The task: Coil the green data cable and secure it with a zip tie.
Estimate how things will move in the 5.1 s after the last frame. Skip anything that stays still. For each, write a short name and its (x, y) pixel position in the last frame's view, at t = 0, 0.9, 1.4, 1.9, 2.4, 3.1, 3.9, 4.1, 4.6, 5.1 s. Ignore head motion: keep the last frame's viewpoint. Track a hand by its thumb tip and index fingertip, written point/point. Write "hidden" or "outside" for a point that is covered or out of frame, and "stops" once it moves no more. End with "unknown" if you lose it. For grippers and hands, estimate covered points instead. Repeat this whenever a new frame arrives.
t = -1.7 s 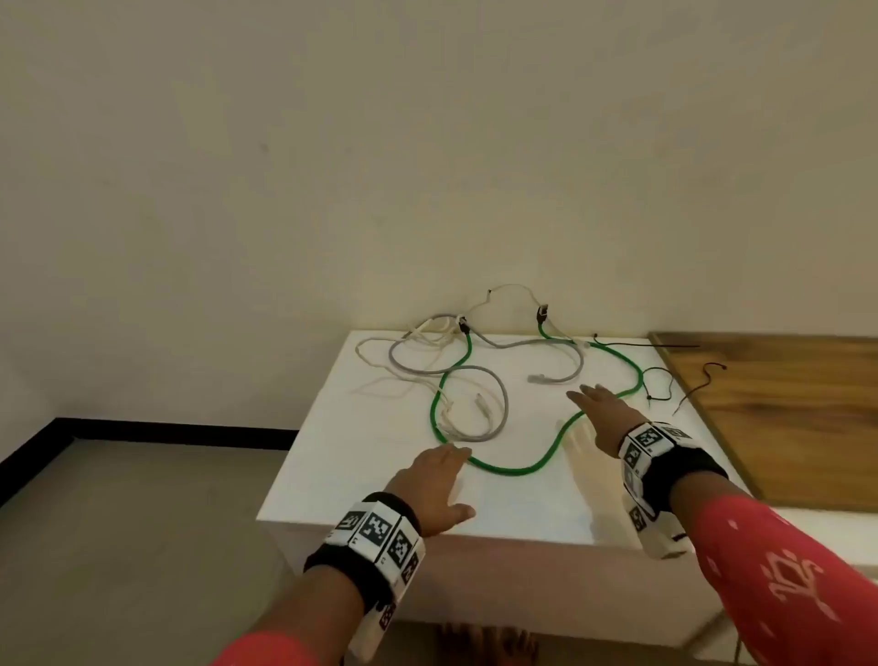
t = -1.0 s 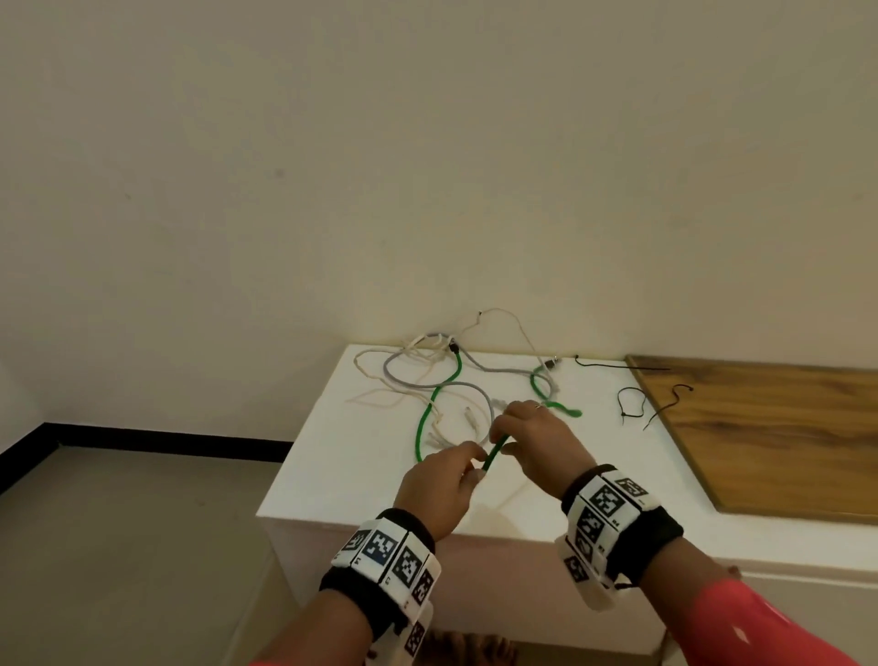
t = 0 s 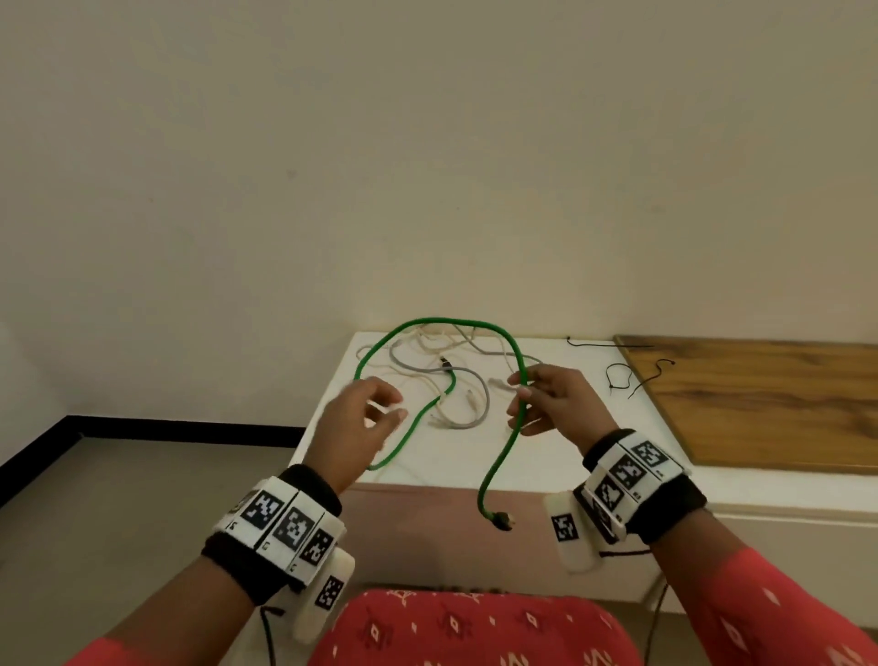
green data cable: (439, 321) (290, 410) (438, 413) (458, 485) (457, 484) (428, 438) (490, 499) (494, 504) (431, 478) (501, 430)
left hand: (402, 405)/(401, 396) (416, 381)/(399, 442) (420, 418)/(429, 430) (456, 483)/(465, 485) (467, 473)/(434, 458) (426, 440)/(409, 452) (452, 527)/(492, 489) (455, 523)/(468, 518) (443, 489)/(413, 478) (398, 444)/(406, 464)
right hand: (521, 386)/(508, 385) (458, 419)/(456, 455) (537, 382)/(519, 385) (569, 369)/(566, 364) (489, 426)/(485, 435) (474, 465)/(502, 511) (571, 383)/(559, 398) (499, 420)/(495, 442) (441, 480)/(439, 529) (535, 390)/(533, 435)

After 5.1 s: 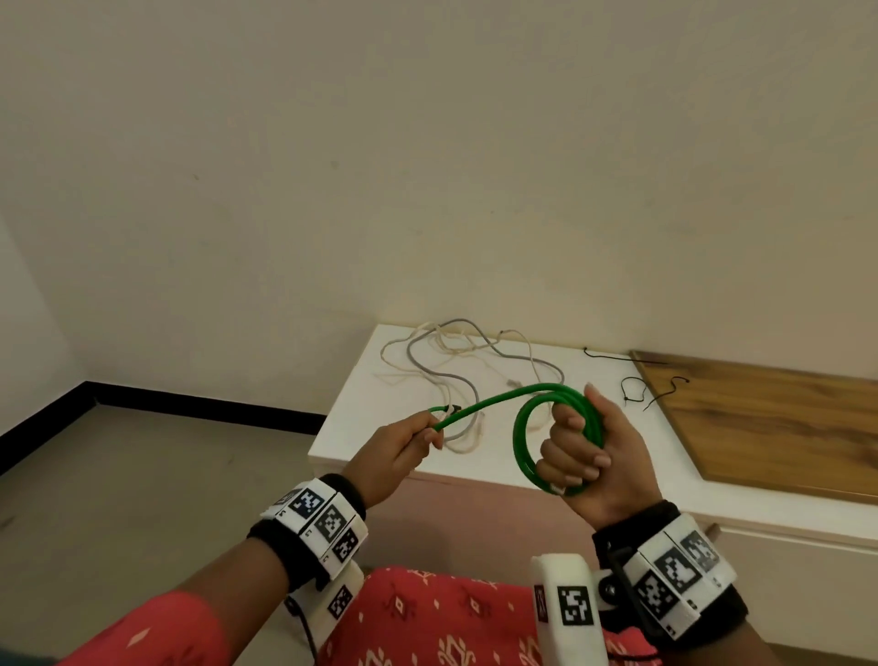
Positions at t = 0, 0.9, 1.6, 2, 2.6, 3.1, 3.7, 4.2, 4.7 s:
green data cable: (542, 419) (501, 418) (458, 439) (525, 431) (520, 434) (532, 440) (496, 477) (481, 474) (506, 485)
left hand: (436, 427)/(442, 446) (435, 475)/(442, 482) (436, 434)/(431, 443) (439, 426)/(444, 425) (492, 480)/(498, 485) (525, 486)/(527, 477) (515, 470)/(503, 418) (478, 421)/(468, 408) (488, 426)/(491, 436)
right hand: (580, 384)/(574, 425) (462, 422)/(472, 432) (464, 431)/(475, 479) (555, 385)/(544, 418) (542, 381)/(517, 399) (545, 391)/(514, 406) (517, 407)/(457, 468) (482, 443)/(468, 433) (507, 428)/(514, 437)

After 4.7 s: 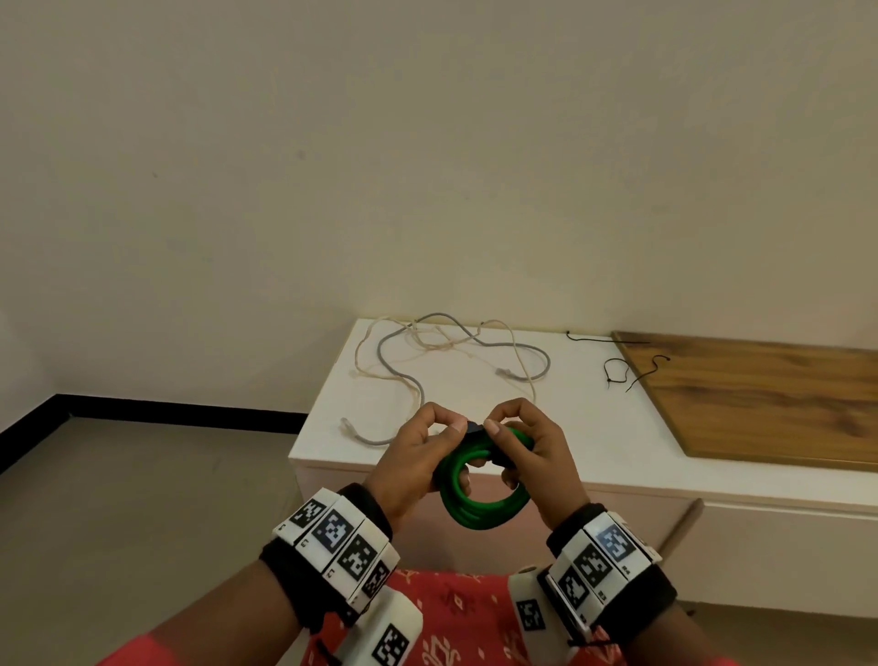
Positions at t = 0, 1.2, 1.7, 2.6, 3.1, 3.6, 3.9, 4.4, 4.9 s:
green data cable: (486, 478) (533, 434) (520, 423) (490, 440) (488, 447) stops
black zip tie: (649, 371) (649, 371) (649, 371) (639, 375) (626, 386) (614, 393) (614, 394) (614, 398) (597, 390)
left hand: (465, 419)/(468, 428) (527, 415)/(522, 400) (495, 400)/(498, 393) (469, 415)/(474, 410) (467, 420)/(472, 416) stops
right hand: (485, 420)/(492, 429) (534, 394)/(538, 401) (538, 392)/(522, 399) (629, 400)/(630, 399) (645, 395)/(645, 395) (635, 398)/(635, 405) (638, 406)/(633, 404) (624, 413)/(629, 402) (613, 397)/(611, 402)

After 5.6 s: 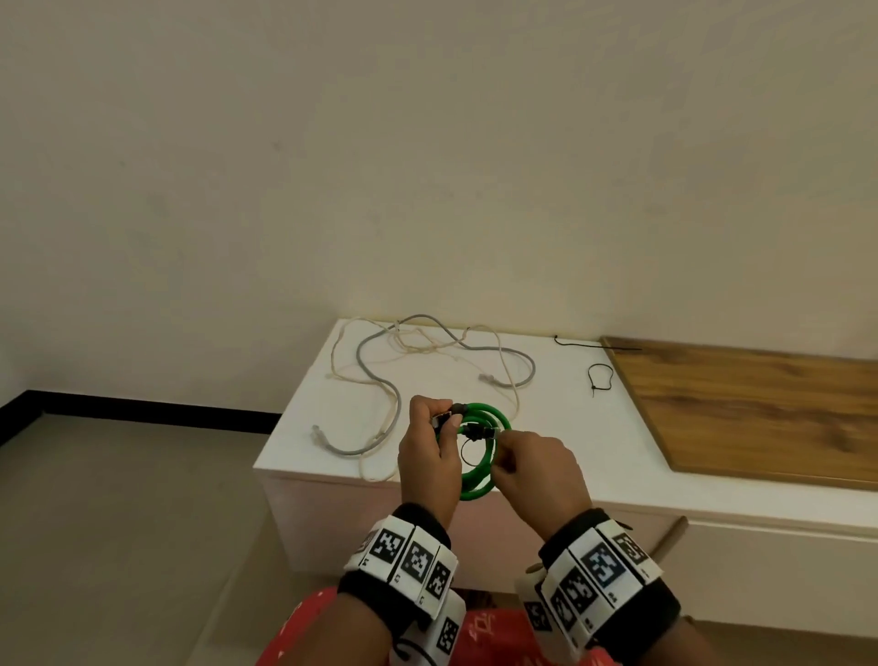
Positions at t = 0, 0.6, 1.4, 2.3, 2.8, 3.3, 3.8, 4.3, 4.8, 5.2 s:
green data cable: (475, 450) (487, 455) (490, 470) (516, 498) (517, 502) (504, 491) (501, 497) (484, 485) stops
black zip tie: (466, 450) (484, 464) (490, 518) (520, 560) (472, 550) (473, 541) (471, 545) (457, 534) (446, 529) (445, 533)
left hand: (454, 413)/(453, 407) (470, 425)/(468, 419) (467, 435)/(473, 430) (493, 451)/(490, 448) (501, 458)/(495, 454) (476, 443)/(480, 440) (475, 444)/(486, 420) (457, 441)/(473, 418) (453, 438)/(467, 416) (453, 441)/(468, 426)
right hand: (497, 456)/(497, 464) (486, 489)/(493, 479) (545, 442)/(541, 447) (513, 459)/(495, 444) (507, 437)/(510, 443) (499, 472)/(488, 428) (495, 464)/(489, 435) (498, 439)/(490, 430) (513, 427)/(497, 433) (509, 438)/(500, 438)

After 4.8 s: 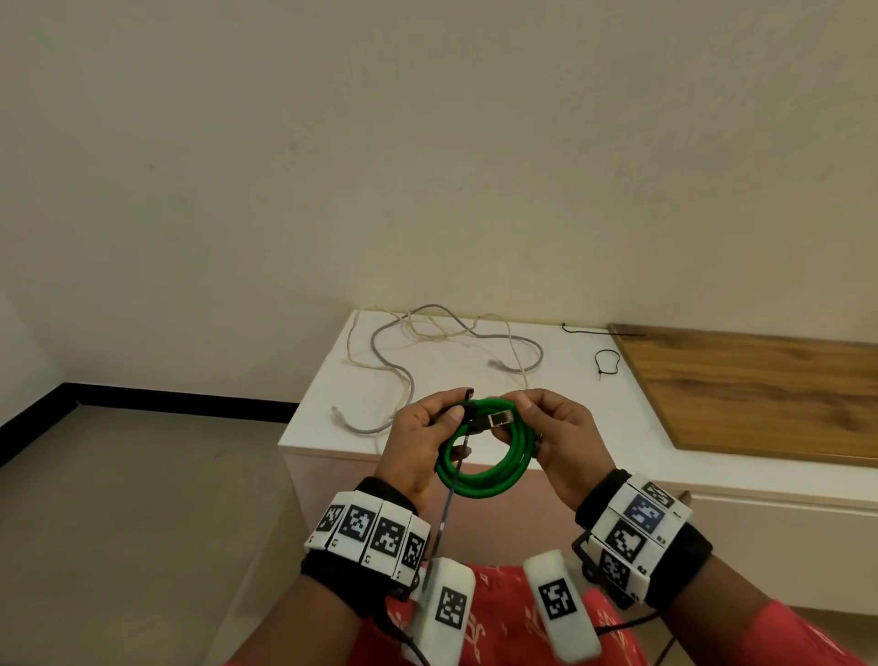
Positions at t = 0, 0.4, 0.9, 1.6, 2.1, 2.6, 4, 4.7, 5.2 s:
green data cable: (486, 448) (483, 453) (491, 437) (498, 458) (501, 458) (501, 455) (501, 468) (504, 469) (512, 479)
black zip tie: (453, 481) (453, 483) (458, 497) (486, 458) (489, 459) (487, 454) (495, 485) (498, 486) (512, 477)
left hand: (460, 409)/(473, 389) (460, 412)/(474, 398) (462, 408)/(475, 393) (476, 417)/(494, 397) (481, 415)/(497, 394) (483, 414)/(496, 389) (480, 409)/(493, 407) (484, 409)/(496, 408) (498, 417)/(512, 419)
right hand: (516, 398)/(501, 403) (512, 408)/(503, 408) (459, 506)/(443, 504) (498, 443)/(497, 455) (500, 442)/(501, 456) (501, 439)/(498, 450) (501, 434)/(498, 447) (507, 436)/(503, 451) (509, 422)/(511, 431)

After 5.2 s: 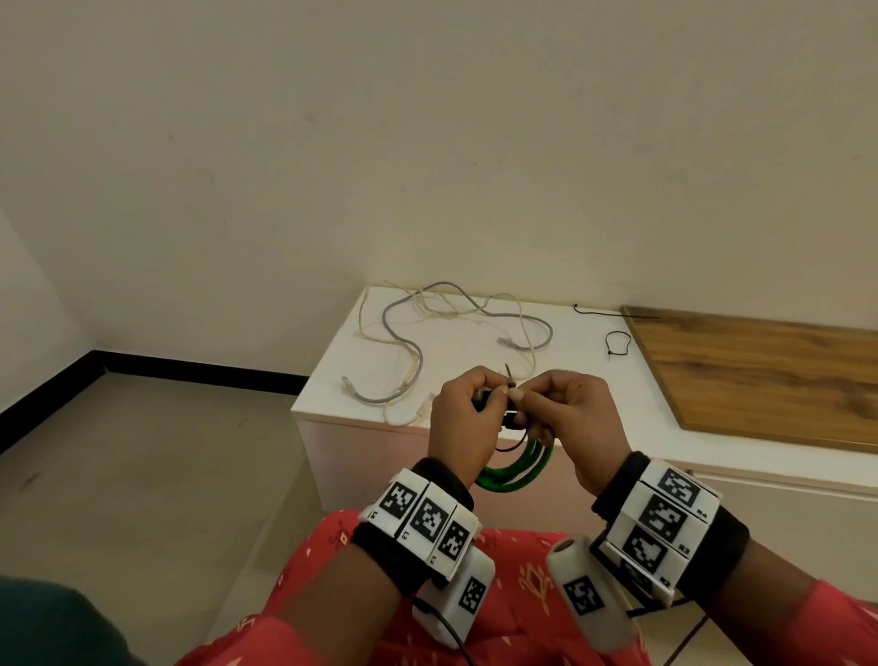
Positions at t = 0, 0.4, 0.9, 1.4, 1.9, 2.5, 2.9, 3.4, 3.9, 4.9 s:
green data cable: (513, 445) (518, 449) (534, 455) (537, 450) (555, 461) (533, 457) (518, 465) (531, 447) (505, 413) (491, 395)
black zip tie: (513, 442) (518, 431) (559, 367) (546, 345) (582, 342) (563, 332) (520, 356) (561, 327) (461, 301) (415, 300)
left hand: (502, 385)/(515, 387) (518, 392)/(532, 396) (522, 398)/(539, 402) (516, 392)/(533, 392) (552, 407)/(557, 404) (531, 408)/(535, 387) (503, 411)/(524, 428) (521, 392)/(530, 387) (468, 366)/(478, 365) (441, 356)/(454, 354)
right hand: (512, 390)/(514, 399) (522, 373)/(517, 382) (589, 324)/(582, 335) (530, 367)/(525, 380) (563, 352)/(563, 365) (544, 356)/(559, 368) (510, 386)/(518, 400) (547, 339)/(539, 350) (538, 364)/(511, 364) (535, 379)/(505, 377)

